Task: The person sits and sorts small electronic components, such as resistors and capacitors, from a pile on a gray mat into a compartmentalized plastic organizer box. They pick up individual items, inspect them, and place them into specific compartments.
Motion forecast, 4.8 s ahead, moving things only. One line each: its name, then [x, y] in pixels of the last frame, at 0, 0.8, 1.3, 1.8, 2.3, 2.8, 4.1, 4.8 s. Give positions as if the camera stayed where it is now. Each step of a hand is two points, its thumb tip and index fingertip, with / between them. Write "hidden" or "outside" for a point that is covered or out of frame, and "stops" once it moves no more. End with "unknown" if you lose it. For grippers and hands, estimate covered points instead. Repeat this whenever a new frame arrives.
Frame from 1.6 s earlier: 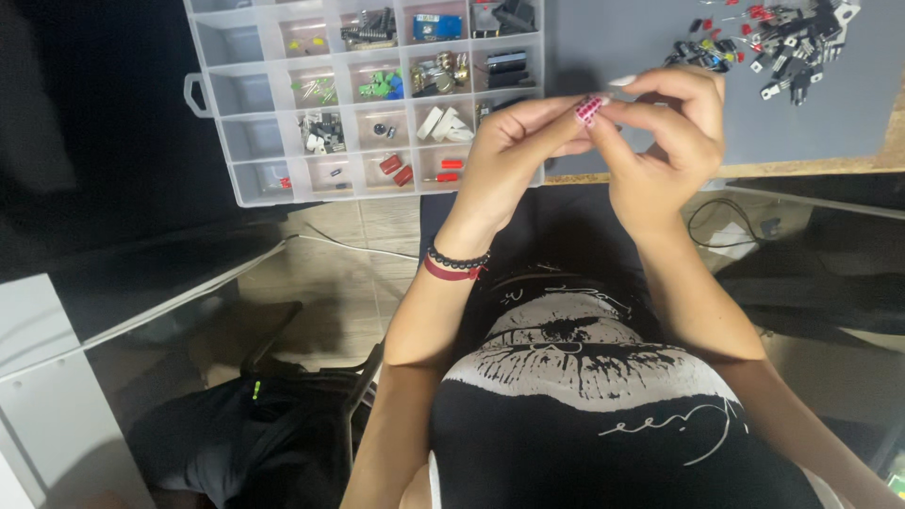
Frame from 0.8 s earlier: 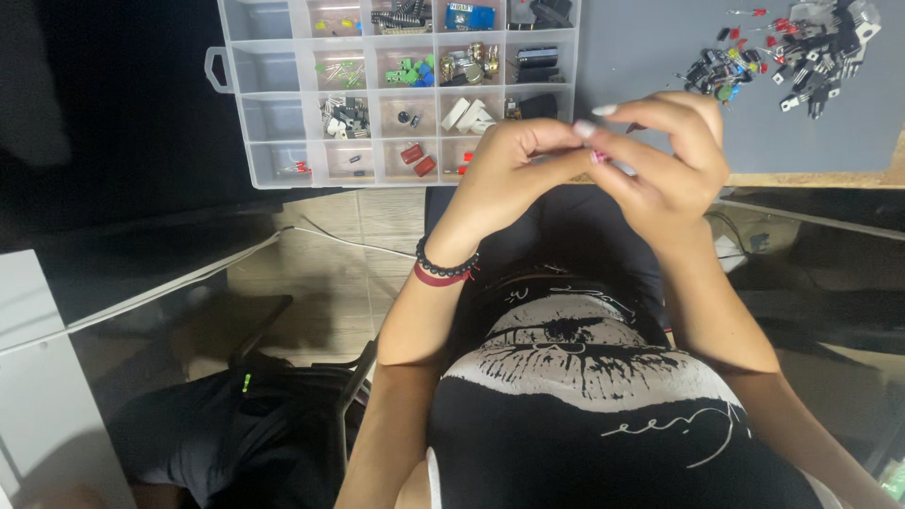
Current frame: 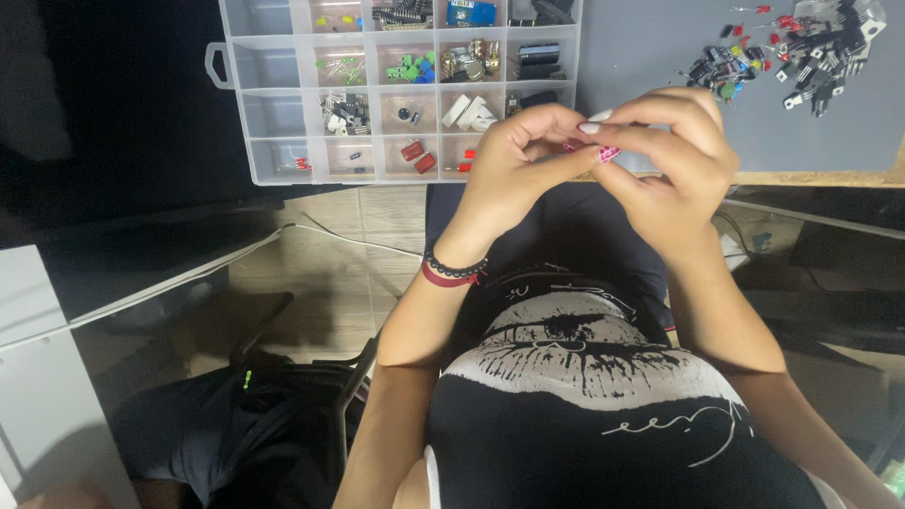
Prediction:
small black capacitor: [593, 143] [583, 141] [576, 142] [584, 113] [567, 127] [551, 140] [558, 124] hidden
left hand: [599, 155]/[594, 142] [583, 157]/[590, 148] [580, 162]/[585, 135] [562, 137]/[568, 102] [560, 165]/[571, 130] [550, 150]/[547, 145] [545, 162]/[553, 129] [404, 104]/[401, 122]
right hand: [582, 138]/[592, 132] [575, 137]/[585, 131] [568, 146]/[581, 131] [602, 115]/[592, 112] [563, 160]/[574, 147] [587, 128]/[571, 134] [574, 128]/[557, 166] [611, 107]/[594, 166]

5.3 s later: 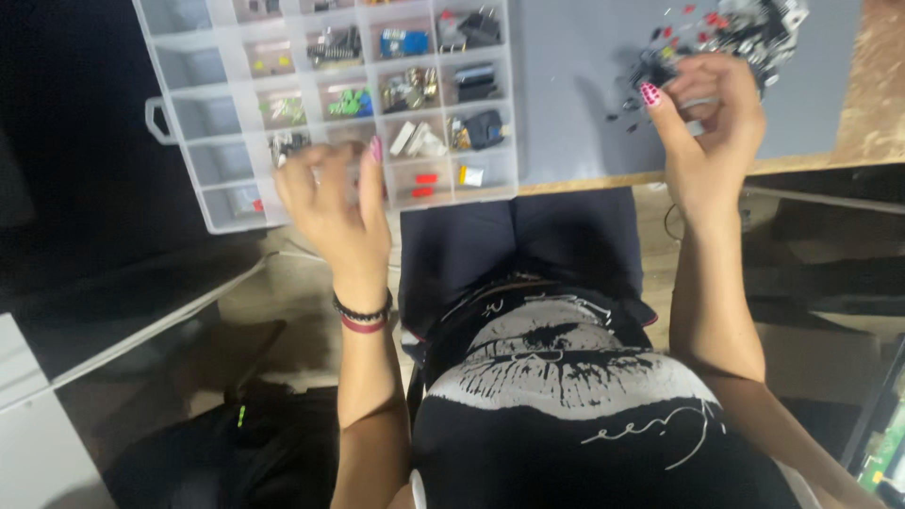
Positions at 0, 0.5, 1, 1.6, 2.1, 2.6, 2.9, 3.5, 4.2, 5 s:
tiny black cylindrical capacitor: hidden hidden hidden [663, 26] [607, 113] [525, 135] [534, 145] [522, 137] [539, 125] [531, 137]
left hand: [374, 152]/[359, 149] [540, 201]/[530, 159] [533, 178]/[533, 159] [521, 163]/[531, 153] [572, 131]/[575, 85] [498, 124]/[508, 122] [514, 143]/[516, 138] [508, 145]/[513, 134] [528, 145]/[527, 119] [526, 154]/[533, 127]
right hand: [653, 87]/[677, 75] [677, 66]/[664, 37] [671, 51]/[669, 43] [664, 38]/[675, 26] [611, 119]/[662, 97] [542, 160]/[565, 130] [552, 135]/[529, 151] [549, 146]/[532, 149] [555, 137]/[524, 152] [549, 145]/[536, 151]

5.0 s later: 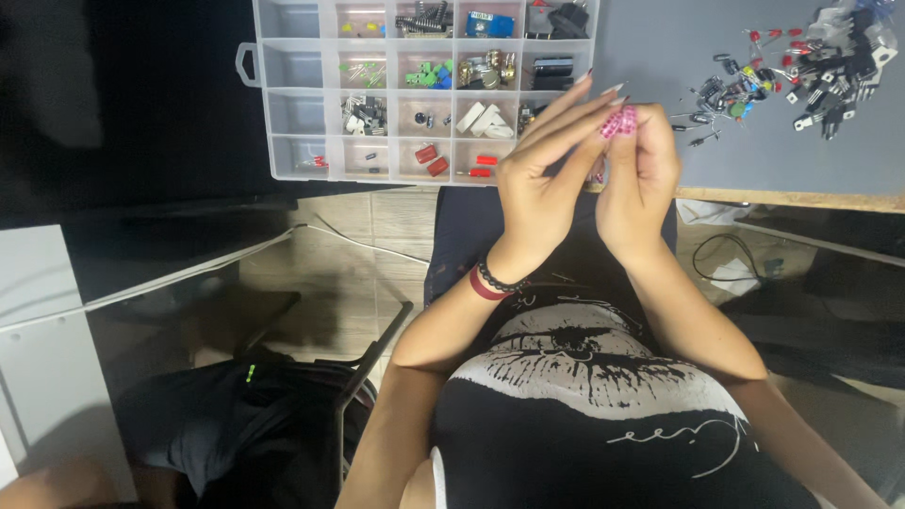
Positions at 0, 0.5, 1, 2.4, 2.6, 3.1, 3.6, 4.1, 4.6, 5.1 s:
tiny black cylindrical capacitor: [607, 119] [602, 124] [591, 130] hidden hidden [522, 131] [532, 146] hidden hidden hidden
left hand: [602, 133]/[616, 106] [584, 132]/[601, 109] [574, 138]/[599, 127] [534, 130]/[537, 112] [521, 134]/[530, 116] [535, 155]/[494, 79] [520, 161]/[511, 119] [421, 149]/[397, 134] [357, 150]/[363, 148] [356, 156]/[367, 146]
right hand: [627, 127]/[609, 135] [626, 121]/[597, 129] [609, 135]/[586, 158] [575, 120]/[541, 156] [564, 129]/[532, 167] [525, 137]/[523, 119] [542, 134]/[532, 123] [541, 141]/[534, 144] [612, 108]/[619, 116] [631, 102]/[644, 123]

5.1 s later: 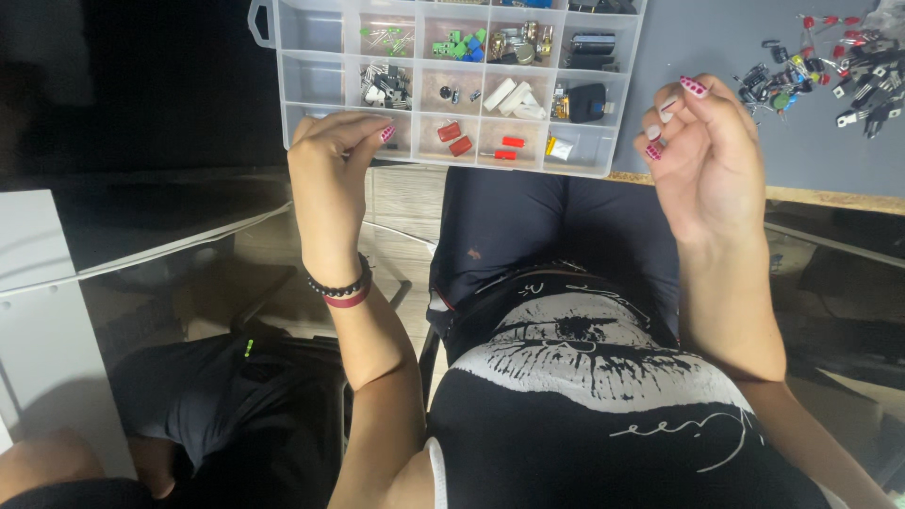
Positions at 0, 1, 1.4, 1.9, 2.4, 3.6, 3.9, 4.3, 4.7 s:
small black capacitor with leads: hidden hidden hidden [792, 67] [725, 108] hidden hidden hidden hidden
left hand: [381, 133]/[394, 122] [631, 128]/[633, 121] [760, 196]/[764, 186] [720, 185]/[727, 176] [702, 144]/[732, 86] [671, 142]/[700, 118] [676, 141]/[703, 117] [672, 140]/[692, 115] [669, 151]/[693, 111]
right hand: [686, 91]/[698, 115] [812, 77]/[850, 52] [801, 67]/[809, 52] [794, 68]/[799, 71] [738, 108]/[768, 87] [661, 149]/[709, 108] [666, 145]/[691, 99] [666, 144]/[686, 89] [670, 136]/[708, 47]

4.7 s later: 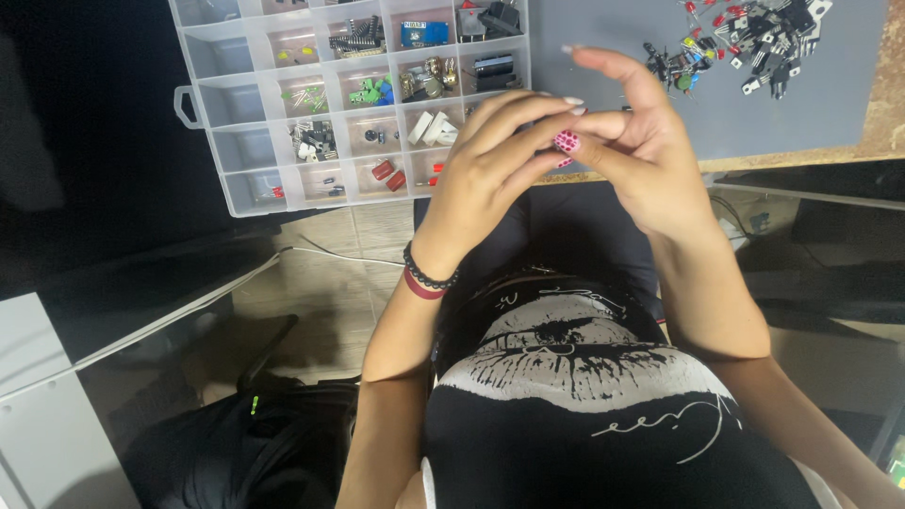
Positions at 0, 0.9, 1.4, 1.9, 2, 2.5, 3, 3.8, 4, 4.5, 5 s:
small black capacitor with leads: hidden [538, 147] [525, 151] [511, 155] [507, 156] [468, 155] [450, 169] [480, 149] [450, 149] hidden hidden
left hand: [564, 156]/[574, 116] [518, 129]/[537, 156] [538, 156]/[542, 125] [496, 146]/[501, 193] [489, 138]/[496, 197] [450, 160]/[455, 153] [429, 164]/[443, 185] [466, 174]/[470, 149] [437, 170]/[439, 153] [363, 137]/[363, 127] [390, 134]/[397, 127]
right hand: [566, 140]/[582, 54] [538, 156]/[544, 138] [566, 134]/[557, 176] [516, 166]/[519, 152] [508, 171]/[508, 153] [489, 142]/[489, 185] [456, 175]/[458, 169] [476, 142]/[466, 168] [497, 132]/[502, 192] [536, 122]/[542, 175] [633, 92]/[631, 124]

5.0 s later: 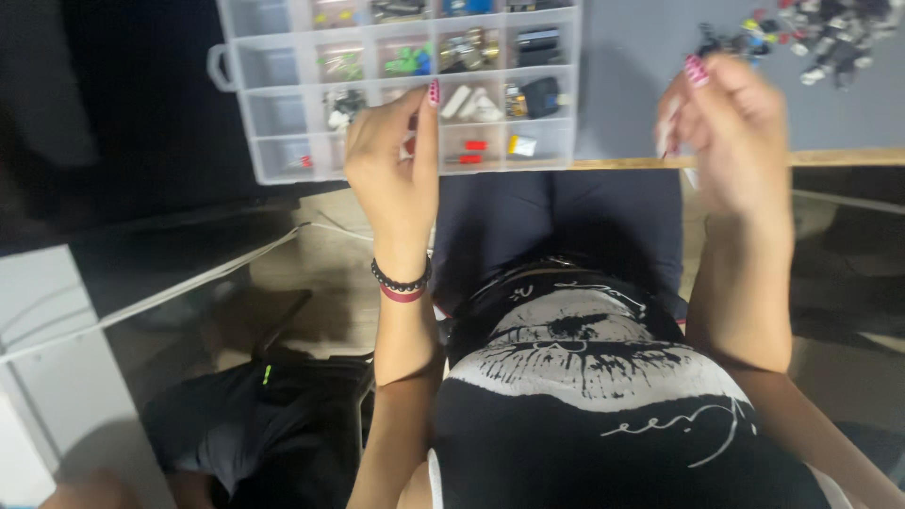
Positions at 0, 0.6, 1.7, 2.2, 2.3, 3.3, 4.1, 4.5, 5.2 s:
small dark capacitor with leads: hidden hidden [695, 62] [650, 63] [637, 68] hidden [661, 61] [602, 49] [598, 34]
left hand: [428, 104]/[435, 97] [674, 117]/[669, 118] [661, 82]/[680, 39] [641, 83]/[650, 56] [627, 83]/[632, 65] [628, 73]/[639, 38] [647, 85]/[665, 60] [586, 52]/[595, 70] [578, 59]/[612, 13]
right hand: [688, 72]/[682, 107] [707, 94]/[730, 62] [703, 52]/[697, 52] [642, 81]/[635, 79] [634, 88]/[625, 93] [672, 77]/[666, 67] [680, 56]/[654, 62] [611, 76]/[605, 38] [592, 39]/[579, 40]

